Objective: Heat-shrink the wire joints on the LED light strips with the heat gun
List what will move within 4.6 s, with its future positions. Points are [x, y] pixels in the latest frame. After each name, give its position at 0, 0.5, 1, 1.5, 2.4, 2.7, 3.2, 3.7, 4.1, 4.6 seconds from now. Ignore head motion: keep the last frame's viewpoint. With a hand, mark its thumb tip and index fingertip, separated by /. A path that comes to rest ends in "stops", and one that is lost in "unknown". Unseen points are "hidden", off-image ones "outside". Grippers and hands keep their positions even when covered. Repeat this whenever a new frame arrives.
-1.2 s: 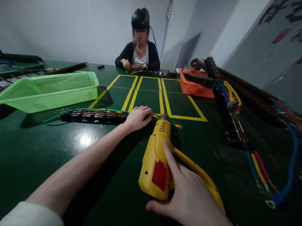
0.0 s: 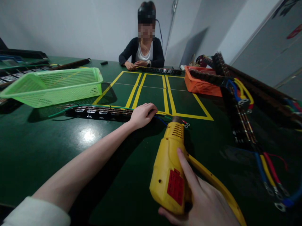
yellow heat gun: [170, 165] [171, 167] [149, 157] [167, 162] [155, 160] [167, 163] [167, 162] [159, 159] [171, 163] [162, 162]
right hand: [166, 203]/[182, 149] [167, 202]/[182, 151] [142, 197]/[159, 140] [161, 197]/[177, 146] [147, 207]/[163, 145] [159, 202]/[176, 148] [162, 196]/[179, 147] [151, 200]/[167, 143] [163, 204]/[184, 148] [150, 204]/[171, 147]

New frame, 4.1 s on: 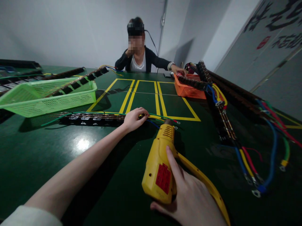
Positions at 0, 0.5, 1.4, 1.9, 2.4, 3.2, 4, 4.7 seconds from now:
yellow heat gun: [161, 161] [152, 161] [173, 163] [172, 163] [159, 162] [170, 164] [146, 155] [169, 157]
right hand: [155, 202]/[171, 147] [142, 202]/[159, 147] [166, 197]/[183, 150] [167, 195]/[183, 150] [152, 198]/[168, 148] [163, 198]/[180, 150] [141, 192]/[152, 140] [163, 187]/[179, 144]

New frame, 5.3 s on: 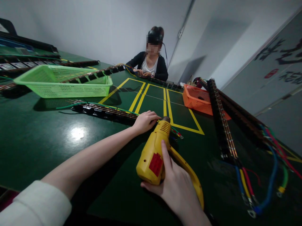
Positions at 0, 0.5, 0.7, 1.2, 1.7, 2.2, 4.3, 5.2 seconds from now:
yellow heat gun: [155, 152] [161, 156] [168, 161] [166, 161] [153, 157] [175, 165] hidden [150, 136]
left hand: [158, 119]/[161, 119] [157, 119]/[161, 118] [157, 117]/[161, 117] [157, 118]/[161, 118] [157, 118]/[161, 118] [157, 118]/[161, 118] [149, 111]/[153, 112] [154, 119]/[161, 110]
right hand: [145, 182]/[166, 140] [149, 186]/[170, 145] [158, 191]/[178, 151] [158, 188]/[178, 149] [145, 190]/[162, 144] [165, 195]/[186, 154] [154, 125]/[153, 120] unknown

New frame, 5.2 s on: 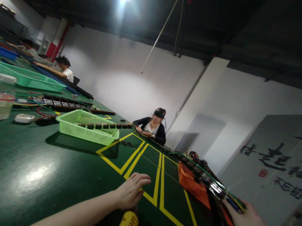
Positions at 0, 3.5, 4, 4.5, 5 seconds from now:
yellow heat gun: [129, 220] hidden hidden outside outside
black LED strip with colored wires: [106, 126] [99, 155] [97, 168] [99, 163] [99, 163]
left hand: [140, 192]/[150, 182] [91, 148]/[96, 144] [87, 156]/[96, 152] [132, 190]/[135, 189] [132, 194]/[134, 193]

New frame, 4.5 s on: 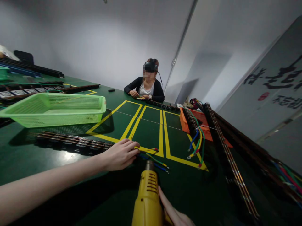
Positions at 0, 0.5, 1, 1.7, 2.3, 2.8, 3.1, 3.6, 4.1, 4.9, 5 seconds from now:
yellow heat gun: [148, 201] [147, 209] outside [145, 223] outside [171, 222] outside outside outside outside outside
black LED strip with colored wires: [87, 145] [89, 145] [95, 149] [95, 147] [94, 147] [93, 147] stops
left hand: [135, 157]/[138, 153] [137, 158]/[139, 156] [142, 159]/[144, 157] [145, 160]/[152, 155] [144, 160]/[147, 156] [144, 160]/[145, 157] [141, 159]/[143, 158] [143, 159]/[146, 157] [142, 159]/[145, 158] stops
right hand: [155, 223]/[156, 186] outside/[156, 188] outside/[155, 188] [172, 220]/[153, 184] [182, 224]/[165, 188] outside/[182, 195] outside/[175, 193] [164, 216]/[148, 181] [169, 218]/[157, 184] [191, 223]/[179, 214] [185, 220]/[175, 212]

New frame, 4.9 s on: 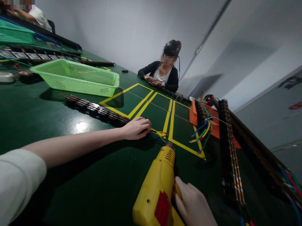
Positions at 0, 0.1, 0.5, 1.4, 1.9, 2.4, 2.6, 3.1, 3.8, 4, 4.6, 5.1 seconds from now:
yellow heat gun: [158, 187] [153, 186] [130, 179] [153, 190] [155, 192] [130, 183] [129, 182] [149, 193] [141, 182] [130, 182] [141, 189] [150, 193]
right hand: [181, 189]/[171, 182] [176, 186]/[167, 180] [154, 174]/[150, 175] [174, 198]/[176, 204] [188, 219]/[190, 211] [161, 190]/[162, 195] [156, 187]/[160, 192] [176, 209]/[187, 217] [164, 193]/[177, 204] [155, 183]/[164, 195] [165, 198]/[168, 198] [174, 207]/[178, 206]

